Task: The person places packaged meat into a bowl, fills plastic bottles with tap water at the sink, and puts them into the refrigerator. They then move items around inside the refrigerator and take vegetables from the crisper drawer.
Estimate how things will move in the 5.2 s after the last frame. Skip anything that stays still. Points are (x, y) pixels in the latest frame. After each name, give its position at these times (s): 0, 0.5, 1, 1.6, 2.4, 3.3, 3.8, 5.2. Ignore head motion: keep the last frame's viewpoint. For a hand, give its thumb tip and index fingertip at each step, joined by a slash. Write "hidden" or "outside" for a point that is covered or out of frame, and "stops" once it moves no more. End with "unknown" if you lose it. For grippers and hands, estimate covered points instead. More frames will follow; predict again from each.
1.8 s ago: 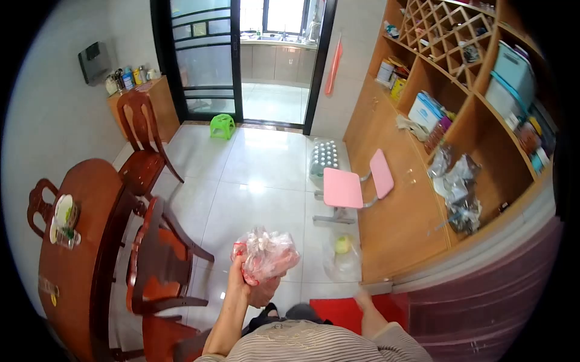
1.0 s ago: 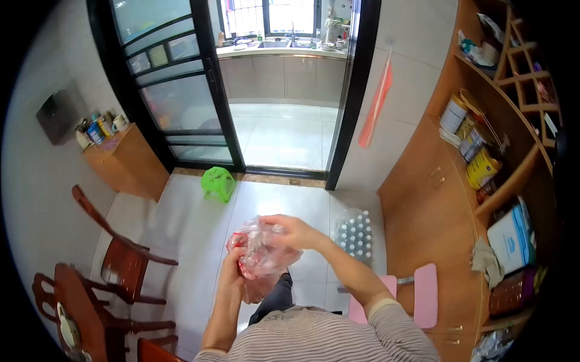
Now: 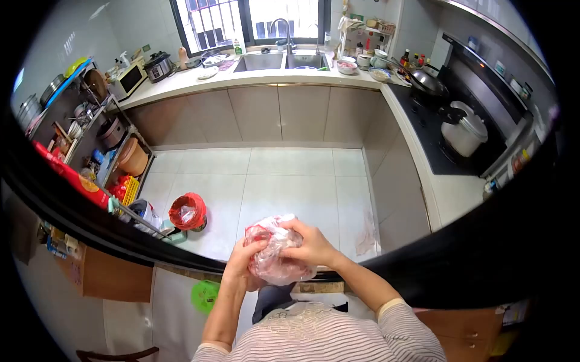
clear bag of meat with red markings: (280, 250) (240, 125) (201, 93) (175, 63) (184, 73) stops
clear bag of pale pink meat: (256, 281) (233, 155) (200, 115) (168, 77) (173, 85) stops
gray cabinet door: (256, 114) (256, 114) (256, 114) (197, 118) (205, 119) (219, 115) (218, 106) (199, 87)
large white bowl: hidden hidden hidden hidden hidden hidden (205, 98) (178, 93)
left hand: (264, 243)/(266, 231) (228, 121)/(232, 120) (191, 91)/(192, 92) (170, 61)/(170, 61) (179, 68)/(175, 71) (211, 95)/(211, 94) (215, 87)/(216, 89) (168, 100)/(171, 100)
right hand: (282, 254)/(282, 228) (241, 110)/(243, 99) (226, 87)/(227, 89) (193, 94)/(195, 97) (187, 104)/(187, 107) (211, 112)/(213, 108) (211, 112)/(214, 108) (195, 107)/(202, 106)

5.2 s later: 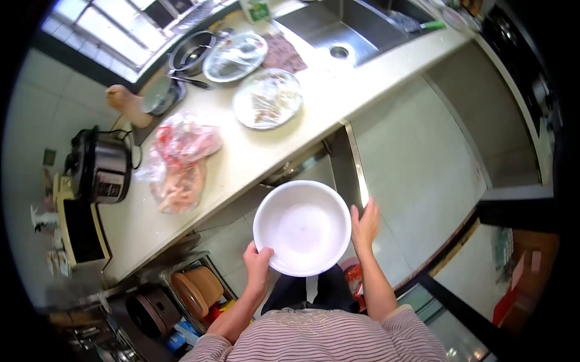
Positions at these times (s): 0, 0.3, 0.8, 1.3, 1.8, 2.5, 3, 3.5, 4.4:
clear bag of meat with red markings: (188, 140) (188, 140) (182, 138) (176, 125) (199, 118) (193, 102) stops
clear bag of pale pink meat: (178, 186) (178, 186) (178, 186) (178, 186) (178, 186) (174, 184) (130, 134) (182, 119) (185, 116)
gray cabinet door: (349, 167) (233, 191) (233, 191) (233, 191) (233, 191) (233, 191) (233, 191) (273, 175) (265, 180)
large white bowl: (302, 228) (271, 227) (242, 180) (230, 163) (198, 127) (195, 121) (199, 119) (198, 114) (198, 114)
left hand: (270, 251)/(269, 242) (233, 251)/(234, 243) (165, 147)/(150, 136) (150, 127)/(145, 126) (172, 125)/(164, 124) (152, 179)/(147, 177) (98, 126)/(96, 124) (174, 118)/(154, 105) (176, 116)/(158, 107)
right hand: (354, 208)/(371, 197) (334, 206)/(322, 207) (281, 192)/(284, 171) (266, 169)/(269, 150) (220, 131)/(226, 115) (215, 128)/(221, 118) (212, 125)/(223, 119) (313, 135)/(315, 134) (280, 177)/(281, 173)

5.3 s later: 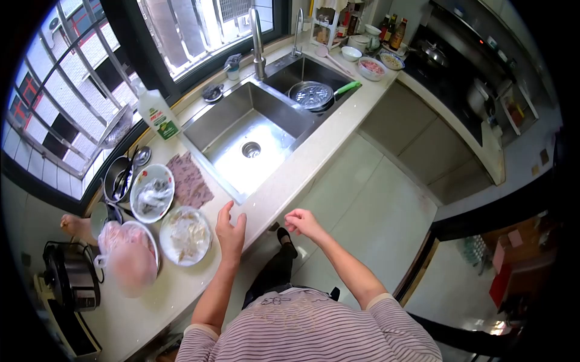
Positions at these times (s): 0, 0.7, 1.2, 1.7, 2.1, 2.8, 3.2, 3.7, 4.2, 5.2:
left hand: (241, 215)/(231, 202) (265, 119)/(266, 120) (258, 88)/(258, 89) (267, 99)/(269, 102) (272, 105)/(269, 108) (274, 150)/(260, 145) (273, 306)/(263, 312) outside outside outside
right hand: (287, 218)/(286, 219) (276, 73)/(276, 72) (260, 58)/(259, 63) (265, 95)/(264, 103) (262, 60)/(262, 56) (265, 63)/(262, 57) (238, 208)/(230, 212) (234, 355)/(234, 356) outside outside

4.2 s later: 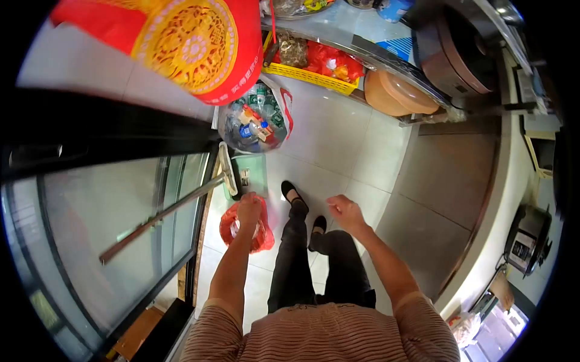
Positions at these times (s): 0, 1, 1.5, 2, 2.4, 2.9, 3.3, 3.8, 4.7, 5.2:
clear plastic bottle with green label: hidden (254, 108) (269, 119) (390, 160) (404, 182) (404, 182) (404, 163) (422, 190) outside hidden
clear plastic bottle with green label: hidden (244, 102) (259, 108) (393, 204) (349, 222) (335, 183) (348, 187) (379, 181) (427, 356) outside
white bottle cap: hidden hidden (279, 83) (398, 122) (402, 144) (404, 157) (403, 164) (422, 188) outside outside
white bottle cap: hidden hidden hidden (427, 157) (366, 186) (342, 152) (349, 170) (387, 150) (456, 346) outside
left hand: (256, 199)/(253, 193) (249, 111)/(236, 109) (252, 119)/(272, 118) (378, 232)/(385, 204) (342, 240)/(345, 234) (334, 200)/(331, 199) (354, 192)/(343, 192) (382, 193)/(375, 192) outside/(422, 351) outside
right hand: (331, 205)/(329, 200) (261, 109)/(262, 109) (271, 133)/(275, 126) (402, 173)/(398, 161) (373, 249)/(373, 246) (381, 200)/(386, 196) (382, 173)/(389, 178) (389, 202)/(387, 192) outside outside

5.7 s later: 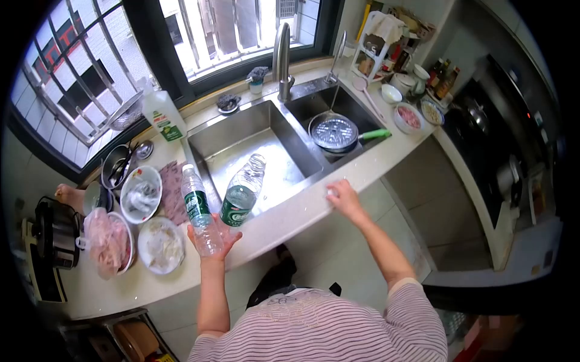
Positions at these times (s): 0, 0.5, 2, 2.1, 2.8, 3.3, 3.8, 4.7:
clear plastic bottle with green label: (241, 195) (271, 109) (278, 115) (278, 116) (277, 123) (277, 126) (277, 129) (275, 134)
clear plastic bottle with green label: (198, 210) (236, 145) (254, 141) (254, 142) (255, 146) stops
white bottle cap: (331, 193) (330, 180) stops
white bottle cap: (188, 169) (228, 118) (241, 118) (241, 118) (243, 122) stops
left hand: (186, 226)/(212, 217) (224, 159)/(247, 148) (248, 155)/(262, 138) (248, 155)/(261, 137) (249, 158)/(264, 143) unknown
right hand: (329, 199)/(329, 189) (323, 137)/(325, 132) (284, 74)/(289, 77) (285, 75)/(289, 78) (285, 75)/(289, 77) (285, 76)/(288, 77) (285, 76)/(288, 77) (284, 77)/(284, 75)

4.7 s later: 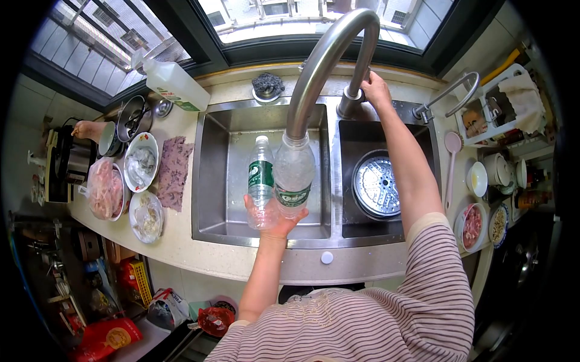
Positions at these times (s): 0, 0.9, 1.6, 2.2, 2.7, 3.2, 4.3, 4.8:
steel faucet lever: (365, 86) (363, 88) (347, 93) (347, 93) (347, 93) (365, 92) (368, 95) (368, 90)
clear plastic bottle with green label: (294, 176) (294, 176) (272, 191) (166, 202) stops
clear plastic bottle with green label: (261, 180) (261, 178) (241, 187) (154, 248) (163, 263) (283, 186) (290, 223) (287, 189)
white bottle cap: (262, 141) (263, 137) (229, 152) (126, 224) (127, 258) (286, 163) (321, 167) hidden
left hand: (243, 197)/(280, 177) (244, 194)/(280, 174) (229, 196)/(255, 186) (169, 268)/(163, 248) (189, 278)/(175, 247) (295, 209)/(273, 176) (274, 251)/(294, 224) (294, 222)/(281, 185)
right hand: (361, 80)/(363, 77) (358, 79)/(358, 74) (252, 208)/(254, 174) (150, 217)/(141, 193) (151, 223)/(139, 188) (375, 82)/(376, 83) (315, 166)/(320, 175) (373, 77)/(373, 79)

